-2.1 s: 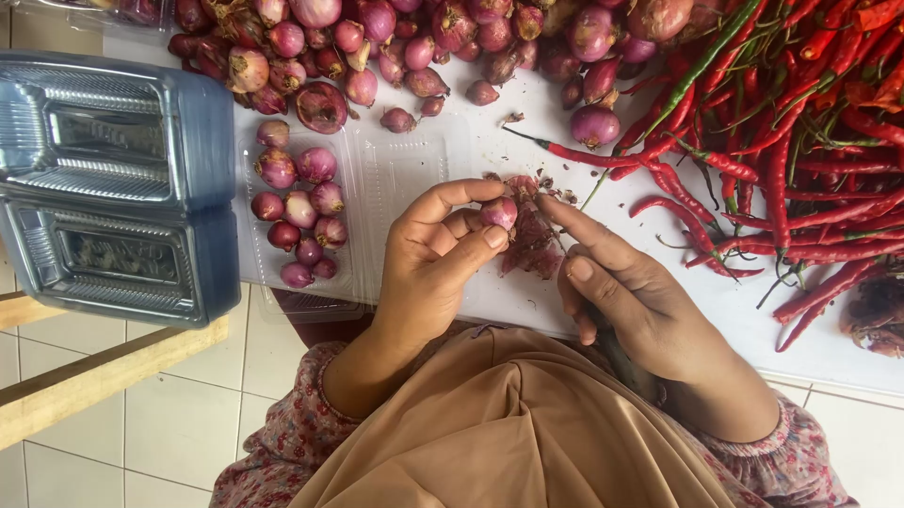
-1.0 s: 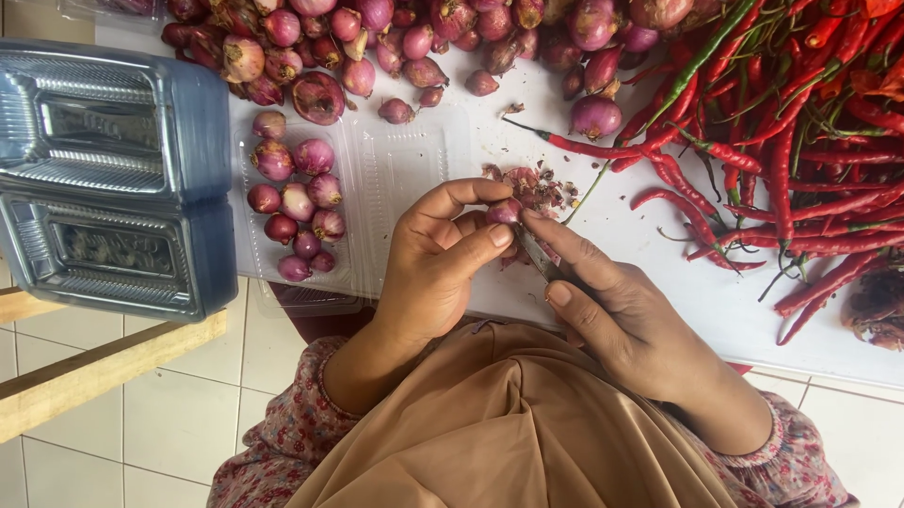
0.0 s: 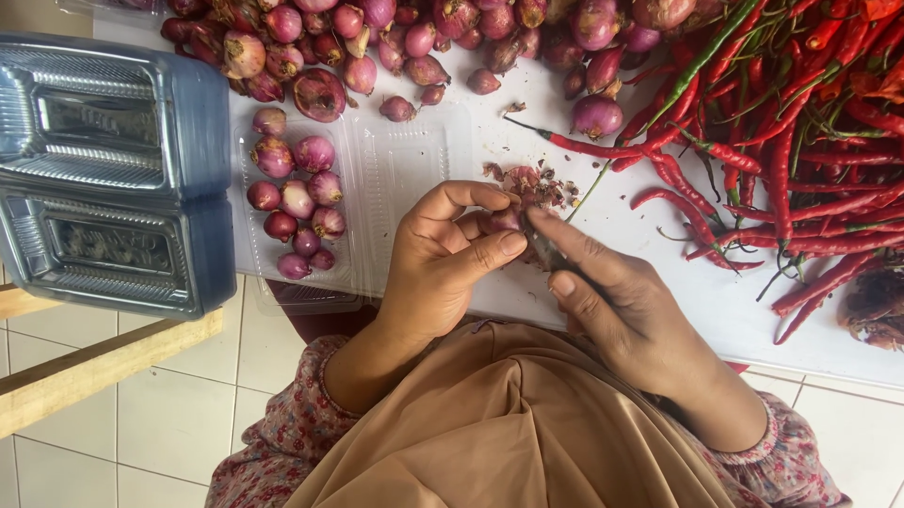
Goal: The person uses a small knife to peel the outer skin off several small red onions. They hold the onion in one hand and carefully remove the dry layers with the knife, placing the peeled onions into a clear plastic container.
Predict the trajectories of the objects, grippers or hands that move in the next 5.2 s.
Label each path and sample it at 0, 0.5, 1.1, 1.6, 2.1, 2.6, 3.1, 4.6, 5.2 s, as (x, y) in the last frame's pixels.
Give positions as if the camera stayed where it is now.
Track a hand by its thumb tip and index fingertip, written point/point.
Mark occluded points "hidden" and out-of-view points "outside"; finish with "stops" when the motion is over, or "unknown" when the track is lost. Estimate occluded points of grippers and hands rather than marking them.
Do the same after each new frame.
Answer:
small knife with dark handle: (579, 291) (583, 310) (577, 306) (574, 301) (591, 303) (586, 300) (599, 305) (606, 301) (584, 301)
small purple-red onion: (507, 220) (519, 214) (504, 220) (507, 220) (500, 220) (526, 230) (522, 241) (512, 224) (518, 229)
left hand: (518, 243)/(499, 207) (511, 238)/(498, 210) (515, 241)/(483, 194) (513, 243)/(486, 193) (507, 238)/(483, 198) (525, 251)/(516, 213) (517, 256)/(512, 226) (497, 233)/(511, 195) (524, 257)/(511, 210)
right hand: (559, 279)/(535, 214) (570, 280)/(558, 188) (568, 276)/(535, 218) (561, 288)/(532, 222) (586, 276)/(574, 176) (577, 275)/(553, 210) (603, 278)/(575, 231) (599, 258)/(574, 223) (576, 286)/(554, 202)

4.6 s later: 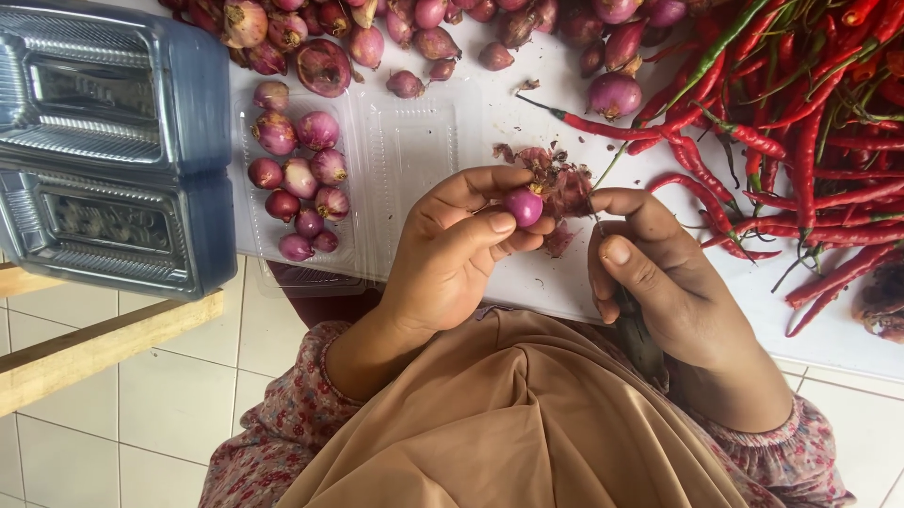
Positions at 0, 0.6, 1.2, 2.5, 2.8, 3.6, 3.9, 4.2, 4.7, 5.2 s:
small knife with dark handle: (619, 289) (597, 289) (594, 282) (594, 281) (594, 280) (593, 279) (613, 279) (605, 284) (593, 277) (591, 275)
small purple-red onion: (523, 207) (530, 212) (532, 221) (529, 217) (529, 219) (552, 242) (533, 229) (532, 225) (526, 218) (535, 234)
left hand: (508, 216)/(522, 177) (535, 242)/(523, 192) (538, 249)/(516, 195) (533, 241)/(502, 187) (537, 246)/(502, 177) (563, 271)/(525, 202) (548, 257)/(511, 198) (545, 253)/(509, 199) (529, 237)/(500, 190) (542, 249)/(509, 191)
right hand: (613, 243)/(588, 207) (590, 272)/(568, 185) (575, 273)/(559, 199) (581, 265)/(560, 191) (570, 271)/(555, 197) (588, 260)/(578, 226) (610, 241)/(592, 194) (591, 255)/(575, 202) (572, 273)/(558, 194) (572, 270)/(567, 214)

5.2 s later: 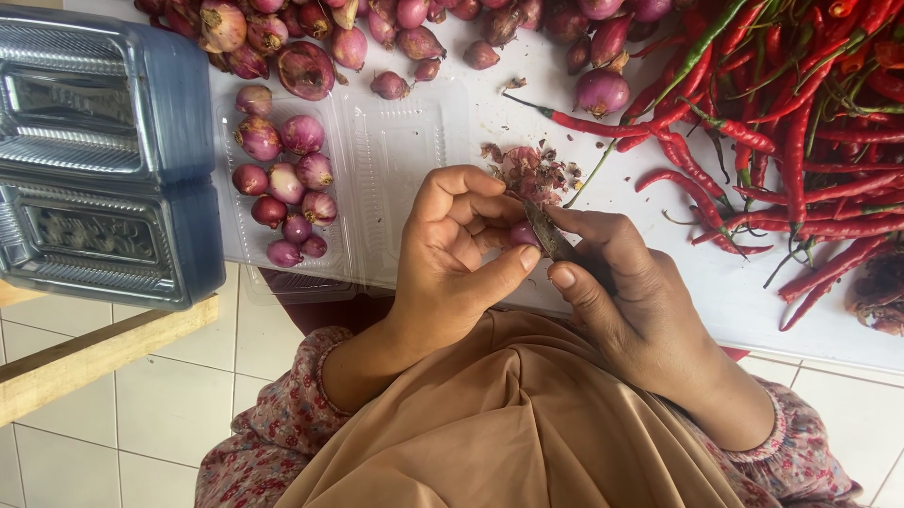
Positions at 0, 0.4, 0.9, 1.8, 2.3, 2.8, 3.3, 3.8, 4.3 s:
small knife with dark handle: (582, 277) (600, 287) (595, 284) (584, 278) (604, 277) (598, 287) (583, 282) (580, 277) (607, 285)
left hand: (531, 252)/(497, 194) (539, 261)/(508, 201) (529, 251)/(487, 178) (544, 267)/(503, 181) (544, 269)/(508, 183) (522, 236)/(494, 182) (528, 248)/(489, 186) (541, 262)/(502, 188) (524, 249)/(488, 181)
right hand: (563, 273)/(557, 215) (598, 250)/(578, 224) (583, 261)/(567, 213) (565, 270)/(560, 226) (602, 245)/(585, 210) (582, 255)/(564, 198) (565, 275)/(546, 206) (565, 267)/(564, 228) (601, 241)/(580, 209)

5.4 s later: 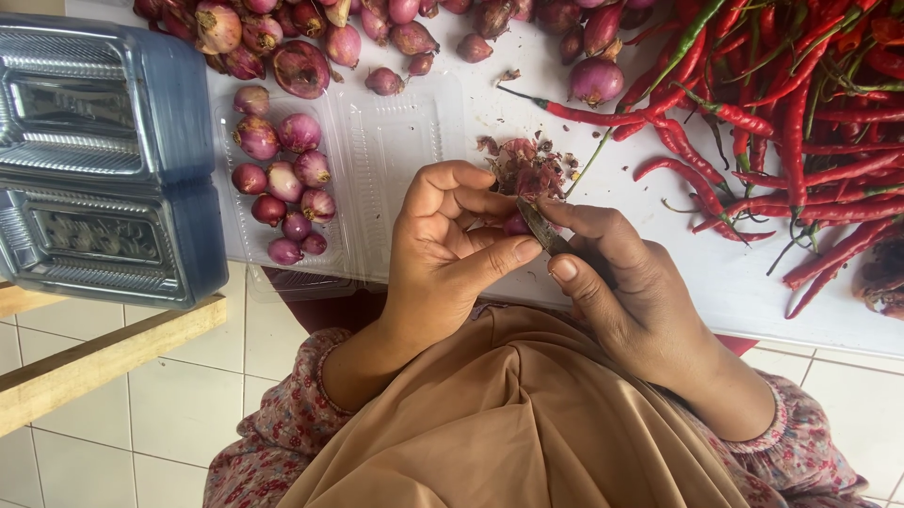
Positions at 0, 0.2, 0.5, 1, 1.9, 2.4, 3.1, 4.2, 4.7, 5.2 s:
small knife with dark handle: (576, 268) (576, 269) (588, 281) (583, 278) (584, 276) (597, 279) (583, 273) (580, 274) (584, 264) (578, 271)
small purple-red onion: (520, 224) (521, 228) (529, 232) (517, 225) (528, 247) (548, 246) (521, 232) (515, 221) (529, 239) (515, 217)
left hand: (532, 248)/(489, 185) (536, 251)/(491, 190) (536, 254)/(504, 198) (527, 245)/(521, 201) (524, 241)/(520, 221) (543, 255)/(535, 227) (532, 255)/(517, 220) (517, 235)/(521, 201) (534, 254)/(530, 221) (502, 223)/(510, 196)
right hand: (560, 263)/(547, 208) (562, 264)/(552, 208) (584, 253)/(553, 214) (565, 272)/(547, 194) (565, 277)/(556, 218) (600, 250)/(582, 217) (565, 273)/(550, 214) (561, 271)/(545, 202) (564, 263)/(566, 218) (552, 278)/(545, 194)

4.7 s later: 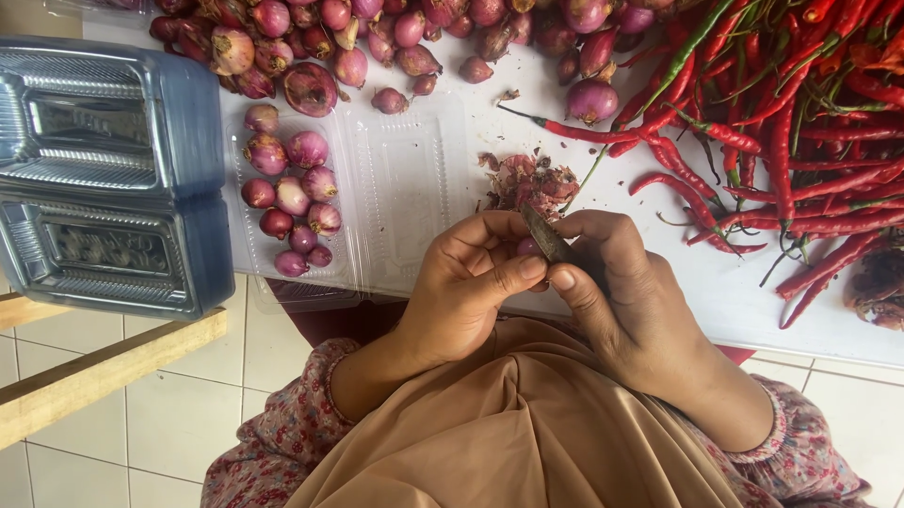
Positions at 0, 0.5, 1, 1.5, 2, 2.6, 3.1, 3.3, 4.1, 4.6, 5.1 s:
small knife with dark handle: (583, 277) (577, 283) (583, 276) (582, 289) (582, 282) (581, 282) (581, 281) (592, 284) (578, 278) (599, 290) (577, 294)
small purple-red onion: (530, 253) (516, 231) (524, 250) (518, 236) (518, 240) (522, 242) (522, 245) (525, 241) (514, 242) (504, 234) (500, 237)
left hand: (535, 267)/(531, 235) (504, 237)/(511, 211) (524, 256)/(525, 228) (515, 252)/(516, 215) (515, 247)/(521, 220) (506, 240)/(520, 209) (505, 237)/(523, 213) (509, 240)/(524, 215) (520, 256)/(521, 215) (508, 257)/(494, 213) (511, 259)/(477, 191)
right hand: (563, 275)/(565, 232) (552, 290)/(544, 209) (561, 280)/(559, 224) (568, 287)/(546, 210) (559, 286)/(549, 223) (567, 281)/(548, 204) (560, 276)/(544, 216) (580, 261)/(562, 205) (555, 280)/(545, 224) (592, 249)/(575, 205) (569, 268)/(542, 215)

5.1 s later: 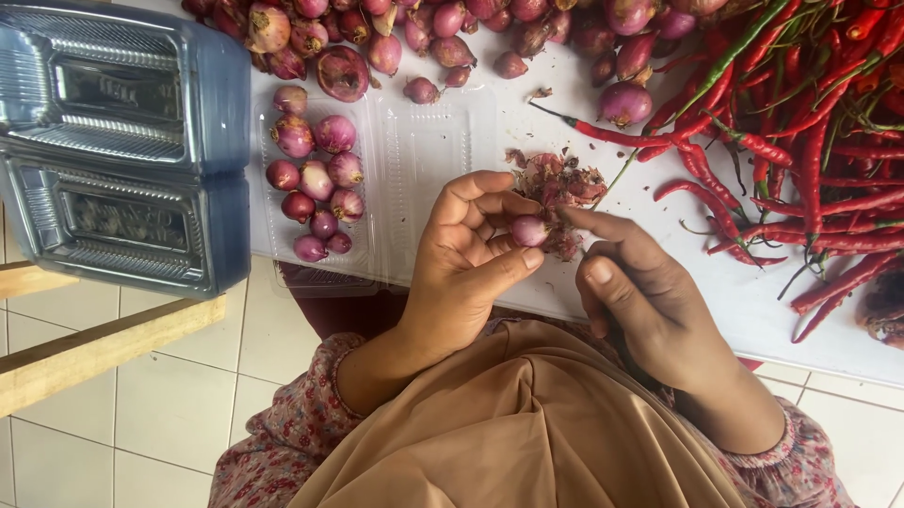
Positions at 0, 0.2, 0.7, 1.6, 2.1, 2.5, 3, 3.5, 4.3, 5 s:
small knife with dark handle: (600, 294) (601, 299) (593, 280) (566, 284) (600, 279) (671, 250) (637, 251) (635, 254) (617, 241) (579, 174)
small purple-red onion: (528, 231) (526, 228) (414, 201) (332, 253) stops
small unpeeled red onion: (448, 20) (448, 20) (448, 20) (448, 20) (448, 20) (448, 20) (448, 20) (439, 41) (435, 140) (445, 198)
left hand: (536, 255)/(507, 185) (538, 252)/(514, 187) (422, 213)/(413, 188) (347, 246)/(337, 242) (522, 240)/(523, 214) (531, 146)/(528, 98) (438, 87)/(422, 8) (460, 78)/(462, 39) (447, 146)/(444, 94) (456, 209)/(456, 163)
right hand: (595, 266)/(568, 213) (595, 272)/(579, 193) (583, 250)/(580, 194) (557, 250)/(550, 205) (588, 249)/(573, 193) (660, 195)/(612, 158) (612, 201)/(579, 164) (610, 203)/(577, 180) (589, 176)/(590, 215) (540, 95)/(533, 96)

